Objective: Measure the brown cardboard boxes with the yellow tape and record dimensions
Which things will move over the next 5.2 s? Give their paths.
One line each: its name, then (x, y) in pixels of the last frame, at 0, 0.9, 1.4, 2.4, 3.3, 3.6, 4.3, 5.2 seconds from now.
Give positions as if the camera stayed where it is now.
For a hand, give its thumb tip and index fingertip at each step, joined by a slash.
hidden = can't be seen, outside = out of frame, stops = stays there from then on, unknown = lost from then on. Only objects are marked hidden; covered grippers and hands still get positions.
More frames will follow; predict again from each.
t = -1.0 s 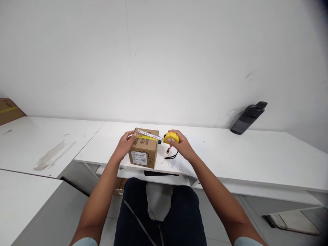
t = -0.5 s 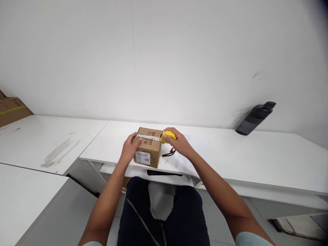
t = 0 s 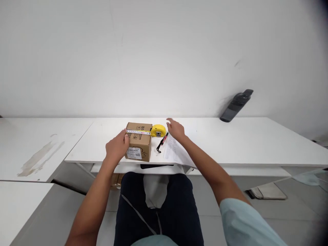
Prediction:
small brown cardboard box: (138, 142) (140, 139) (139, 139) (139, 140) (137, 140) (140, 146) (140, 144) (146, 147)
yellow tape measure: (159, 131) (159, 131) (159, 131) (159, 131) (159, 131) (159, 131) (163, 136) (163, 146)
red and black pen: (165, 137) (199, 136) (197, 135) (197, 136) (193, 137) (185, 142) hidden (174, 149)
left hand: (127, 136)/(127, 130) (127, 135)/(127, 129) (127, 135)/(127, 129) (126, 134)/(126, 129) (124, 136)/(125, 130) (124, 139)/(126, 133) (124, 140)/(122, 130) (135, 136)/(133, 127)
right hand: (171, 123)/(167, 121) (185, 134)/(181, 139) (182, 136)/(184, 142) (185, 136)/(186, 142) (186, 137)/(186, 143) (183, 140)/(182, 143) (159, 141)/(162, 132) (159, 150)/(163, 135)

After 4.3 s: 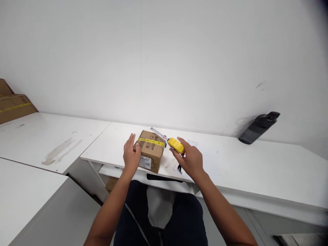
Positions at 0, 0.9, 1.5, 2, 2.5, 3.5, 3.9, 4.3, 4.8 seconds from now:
small brown cardboard box: (151, 150) (156, 155) (155, 155) (154, 152) (152, 156) (146, 151) stops
yellow tape measure: (176, 146) (175, 156) (176, 155) (183, 146) (179, 153) (163, 136) (163, 135) (165, 134) (167, 135)
left hand: (137, 144)/(136, 135) (148, 142)/(146, 134) (152, 138)/(153, 139) (130, 146)/(134, 142) (144, 174)/(144, 167) (126, 140)/(127, 139) (136, 139)/(133, 137) (138, 141)/(134, 139) (139, 141)/(134, 139)
right hand: (171, 150)/(175, 142) (171, 159)/(176, 145) (173, 159)/(175, 147) (185, 145)/(185, 144) (177, 152)/(176, 150) (166, 141)/(163, 135) (162, 141)/(161, 134) (159, 135)/(163, 135) (161, 134)/(165, 135)

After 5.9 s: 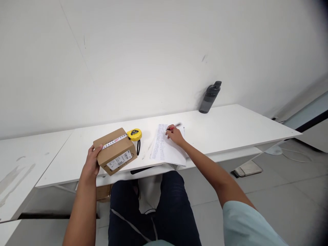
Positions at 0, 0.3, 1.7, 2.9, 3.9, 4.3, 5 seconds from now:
small brown cardboard box: (115, 151) (116, 149) (116, 150) (116, 153) (118, 154) (119, 154) (121, 153)
yellow tape measure: (135, 134) (135, 134) (135, 134) (135, 134) (139, 136) (141, 145) (135, 149)
red and black pen: (174, 127) (177, 134) (176, 134) (169, 140) (154, 150) stops
right hand: (165, 132)/(165, 132) (168, 132)/(168, 138) (168, 135)/(172, 141) (167, 137)/(168, 142) (142, 141)/(137, 135) (142, 149)/(141, 137) (136, 153)/(133, 141)

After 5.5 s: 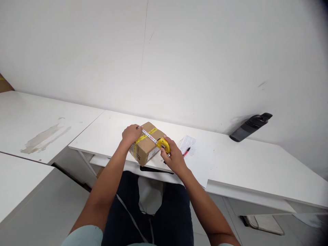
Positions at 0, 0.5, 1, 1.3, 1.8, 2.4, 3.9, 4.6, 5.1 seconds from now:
small brown cardboard box: (147, 143) (146, 143) (140, 144) (142, 147) (142, 145) (142, 146) (141, 142) (145, 141) (145, 140)
yellow tape measure: (163, 146) (176, 130) (167, 145) (176, 144) (166, 137) (168, 139) (165, 133) stops
red and black pen: (187, 152) (187, 152) (187, 152) (187, 152) (187, 152) (187, 152) (181, 145) (207, 152) (207, 152)
left hand: (142, 127)/(141, 131) (121, 149)/(120, 143) (129, 153)/(129, 143) (135, 143)/(130, 133) (136, 136)/(132, 128) (132, 137)/(131, 129) (130, 134)/(130, 127) stops
right hand: (161, 149)/(162, 136) (173, 132)/(178, 128) (166, 146)/(168, 141) (173, 147)/(175, 141) (164, 142)/(164, 134) (168, 143)/(166, 135) (191, 147)/(186, 145) (196, 147)/(199, 154) (197, 148)/(201, 155)

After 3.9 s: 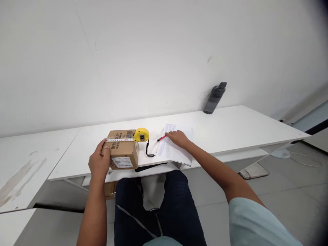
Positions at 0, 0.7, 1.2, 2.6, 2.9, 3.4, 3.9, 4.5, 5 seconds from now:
small brown cardboard box: (122, 150) (125, 147) (126, 145) (125, 146) (125, 146) (123, 149) (125, 156) (127, 156) (131, 155)
yellow tape measure: (141, 135) (141, 135) (141, 135) (141, 135) (141, 135) (141, 135) (142, 134) (147, 140) (153, 144)
red and black pen: (162, 137) (184, 135) (184, 135) (185, 134) (186, 135) (177, 137) (170, 138) stops
left hand: (106, 147)/(105, 140) (107, 146)/(106, 139) (107, 145)/(106, 138) (107, 145)/(106, 138) (106, 145)/(106, 138) (105, 147)/(104, 143) (110, 155)/(106, 150) (112, 155)/(108, 148) (121, 159)/(117, 146)
right hand: (171, 136)/(167, 135) (175, 134)/(180, 140) (176, 134)/(181, 140) (178, 134)/(182, 139) (178, 135)/(182, 140) (179, 136)/(176, 131) (143, 133)/(142, 128) (149, 146)/(149, 133) (152, 152)/(157, 138)

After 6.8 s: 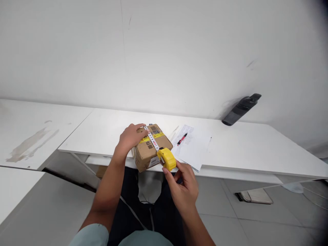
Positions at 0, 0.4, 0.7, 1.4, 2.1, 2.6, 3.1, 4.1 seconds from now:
small brown cardboard box: (151, 147) (150, 148) (150, 147) (153, 144) (153, 147) (139, 152) (140, 152) (143, 149)
yellow tape measure: (167, 159) (168, 160) (167, 158) (184, 139) (180, 141) (180, 156) (156, 140) (169, 152)
left hand: (148, 130)/(144, 126) (148, 130)/(145, 127) (148, 130)/(145, 126) (124, 149)/(126, 142) (142, 164)/(143, 161) (127, 151)/(117, 141) (130, 141)/(124, 131) (135, 139)/(130, 130)
right hand: (167, 169)/(172, 160) (167, 169)/(172, 161) (164, 166)/(170, 160) (190, 146)/(182, 140) (189, 147)/(179, 141) (187, 159)/(175, 153) (151, 144)/(156, 137) (164, 156)/(167, 153)

